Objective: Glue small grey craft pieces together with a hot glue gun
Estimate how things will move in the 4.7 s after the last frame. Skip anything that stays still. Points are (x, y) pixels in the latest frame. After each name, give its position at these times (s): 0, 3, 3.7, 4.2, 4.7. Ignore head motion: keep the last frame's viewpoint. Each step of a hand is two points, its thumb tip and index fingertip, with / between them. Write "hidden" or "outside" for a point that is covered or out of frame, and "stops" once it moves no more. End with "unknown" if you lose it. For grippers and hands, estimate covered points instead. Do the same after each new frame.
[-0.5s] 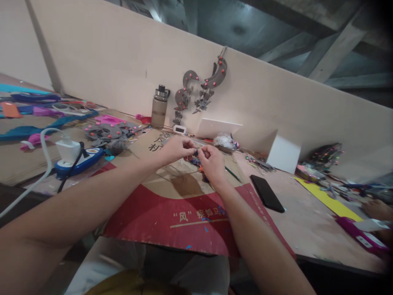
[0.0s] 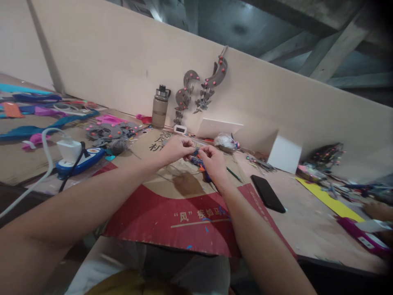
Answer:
blue hot glue gun: (198, 162) hidden (202, 143) (202, 143) (200, 151)
small grey-blue craft piece with string: (196, 152) (184, 133) stops
left hand: (196, 151)/(195, 153) (184, 134)/(184, 137) stops

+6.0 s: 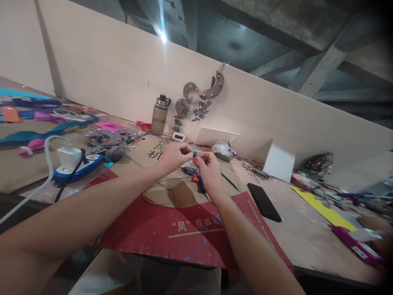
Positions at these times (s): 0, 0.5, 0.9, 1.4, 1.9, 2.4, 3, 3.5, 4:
blue hot glue gun: (195, 173) (195, 173) (195, 173) (195, 173) (195, 173) (195, 173) (194, 172) (203, 151) (202, 151)
small grey-blue craft piece with string: (195, 154) (195, 157) (196, 160) (197, 163) (194, 161) (161, 136) (170, 133) (179, 142) (182, 144)
left hand: (192, 155)/(192, 157) (193, 157)/(193, 159) (195, 161)/(196, 163) (193, 165)/(197, 165) (191, 162)/(192, 164) (163, 134)/(162, 136) (170, 133)/(168, 133) (179, 142)/(176, 145) (182, 144)/(180, 146)
right hand: (198, 157)/(199, 158) (199, 157)/(199, 160) (199, 160)/(197, 161) (199, 164)/(197, 164) (197, 162)/(194, 161) (189, 166)/(184, 168) (197, 180)/(199, 180) (198, 161)/(199, 155) (198, 162)/(199, 155)

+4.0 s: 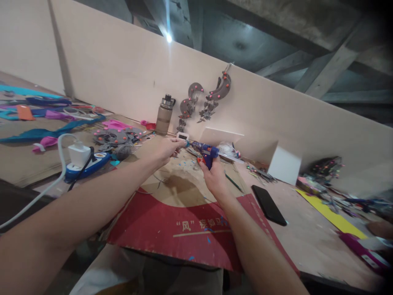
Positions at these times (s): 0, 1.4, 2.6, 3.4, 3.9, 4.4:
blue hot glue gun: (207, 152) (203, 170) (201, 173) stops
small grey-blue craft piece with string: (187, 144) (185, 141) (199, 154) (203, 159) (199, 163) (184, 147)
left hand: (187, 144)/(185, 146) (185, 142)/(184, 143) (197, 153)/(196, 155) (199, 163)/(204, 158) (197, 164)/(199, 165) (182, 148)/(184, 150)
right hand: (202, 162)/(204, 156) (203, 171)/(212, 176) unknown

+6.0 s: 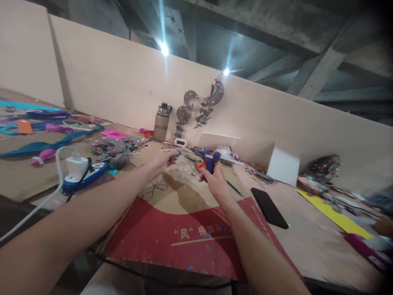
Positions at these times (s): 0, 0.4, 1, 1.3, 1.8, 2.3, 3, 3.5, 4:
blue hot glue gun: hidden (204, 158) (203, 159) (203, 159) (202, 160) (205, 161) (196, 179) stops
small grey-blue craft piece with string: (179, 152) (181, 152) (186, 154) (186, 154) (186, 154) (180, 150) (193, 158) (197, 162) (199, 164)
left hand: (179, 152)/(177, 153) (180, 153)/(179, 153) (185, 154)/(183, 155) (186, 153)/(183, 155) (186, 154)/(183, 155) (180, 150)/(179, 151) (191, 159)/(193, 158) (195, 163)/(196, 161) (198, 167)/(199, 162)

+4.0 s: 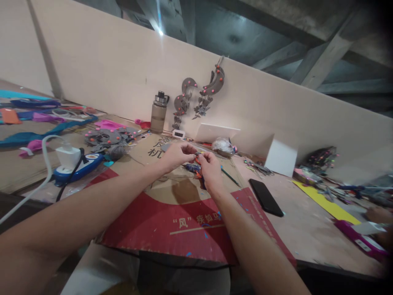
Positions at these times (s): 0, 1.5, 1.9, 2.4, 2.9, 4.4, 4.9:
small grey-blue craft piece with string: (197, 155) (196, 157) (194, 154) (196, 155) (199, 156) (198, 158) (183, 149)
left hand: (196, 158)/(197, 153) (196, 160)/(196, 162) (193, 154)/(191, 155) (195, 154)/(192, 155) (198, 157)/(197, 156) (195, 163)/(198, 164) (182, 152)/(183, 154)

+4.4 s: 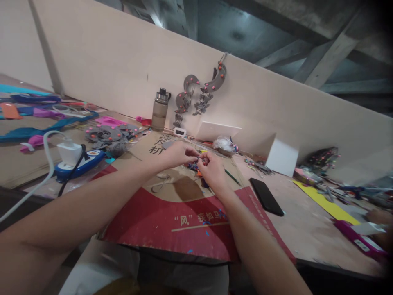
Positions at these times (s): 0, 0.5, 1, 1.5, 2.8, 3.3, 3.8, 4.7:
blue hot glue gun: (195, 167) (195, 167) (197, 168) (198, 168) (205, 147) (204, 148) (205, 149) (210, 154)
small grey-blue craft piece with string: (200, 157) (185, 147) (169, 128) (173, 130) (183, 138) (184, 140) (183, 140) (180, 138)
left hand: (197, 161)/(199, 162) (184, 150)/(185, 152) (170, 129)/(168, 128) (174, 130)/(174, 131) (185, 139)/(182, 142) (186, 140)/(183, 143) (186, 140)/(182, 144) (182, 139)/(180, 140)
right hand: (200, 160)/(199, 161) (197, 160)/(195, 159) (185, 166)/(183, 169) (199, 179)/(205, 174) (199, 157)/(200, 153) (199, 158)/(200, 153) (198, 158)/(199, 152) (203, 161)/(204, 159)

